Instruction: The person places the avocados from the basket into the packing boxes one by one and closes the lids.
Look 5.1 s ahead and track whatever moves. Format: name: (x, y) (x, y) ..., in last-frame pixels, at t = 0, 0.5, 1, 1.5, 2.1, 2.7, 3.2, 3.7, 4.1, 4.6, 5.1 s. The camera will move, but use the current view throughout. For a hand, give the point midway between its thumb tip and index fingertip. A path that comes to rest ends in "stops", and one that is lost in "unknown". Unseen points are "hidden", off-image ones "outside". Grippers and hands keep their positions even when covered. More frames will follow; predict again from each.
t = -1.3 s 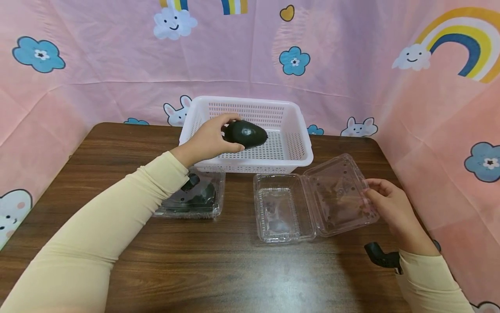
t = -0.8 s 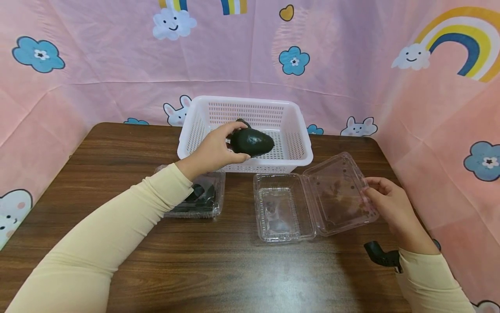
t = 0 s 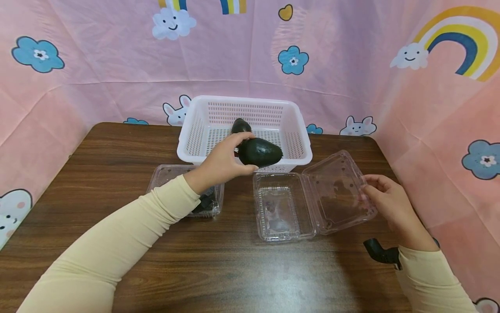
dark green avocado: (260, 152) (265, 159) (272, 172) (274, 178) (279, 181) (281, 185) (283, 186) (283, 188) (284, 190) (284, 192) (284, 194)
left hand: (248, 153) (254, 160) (262, 171) (265, 178) (269, 181) (272, 186) (273, 187) (273, 188) (273, 190) stops

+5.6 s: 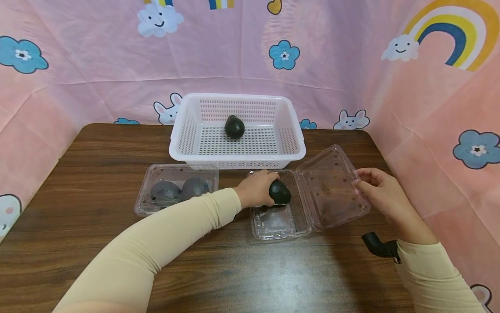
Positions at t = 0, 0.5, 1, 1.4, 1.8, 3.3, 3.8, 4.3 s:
left hand: (269, 191) (269, 192) (268, 191) (266, 188) (265, 186) (256, 177) (250, 168) (245, 156)

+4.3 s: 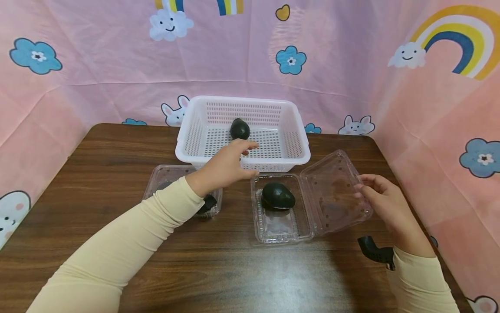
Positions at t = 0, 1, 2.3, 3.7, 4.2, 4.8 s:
left hand: (250, 159) (238, 134) (227, 110) (221, 102) (224, 103) (227, 103)

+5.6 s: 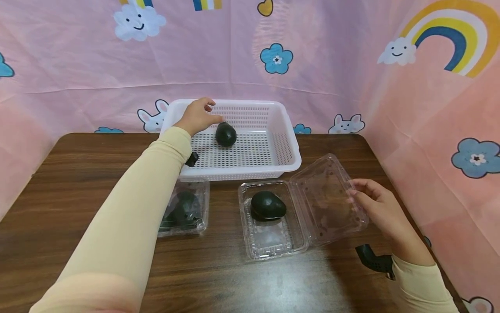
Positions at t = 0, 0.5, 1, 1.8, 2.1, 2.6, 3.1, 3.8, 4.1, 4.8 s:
left hand: (211, 111) (213, 113) (213, 117) (217, 131) (216, 132) (218, 133) (220, 133) (222, 136) (224, 138) (225, 140)

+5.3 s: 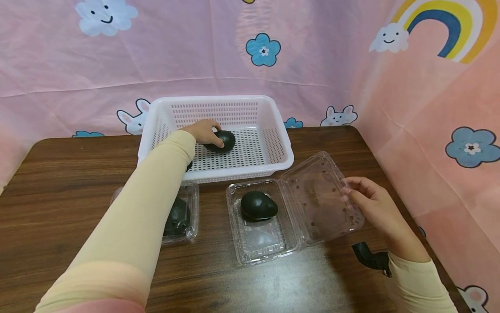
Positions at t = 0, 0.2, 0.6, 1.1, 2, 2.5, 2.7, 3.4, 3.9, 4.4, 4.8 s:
dark green avocado: (221, 141) (221, 141) (219, 140) (216, 130) (213, 118) (212, 118) (210, 119) (214, 126) (217, 135) (220, 142) (224, 154)
left hand: (215, 138) (215, 139) (212, 138) (209, 130) (203, 118) (202, 119) (201, 121) (205, 128) (210, 138) (212, 145) (216, 159)

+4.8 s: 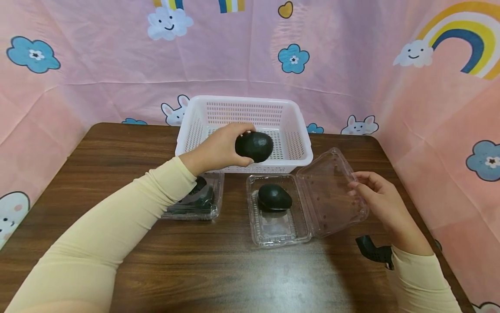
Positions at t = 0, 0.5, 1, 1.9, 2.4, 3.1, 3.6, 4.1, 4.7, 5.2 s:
dark green avocado: (254, 146) (259, 160) (266, 180) (276, 206) (278, 214) (277, 222) (277, 225) (278, 225) (276, 224) (274, 222)
left hand: (247, 150) (252, 162) (259, 180) (268, 206) (269, 212) (269, 220) (269, 222) (270, 223) (269, 220) (268, 208)

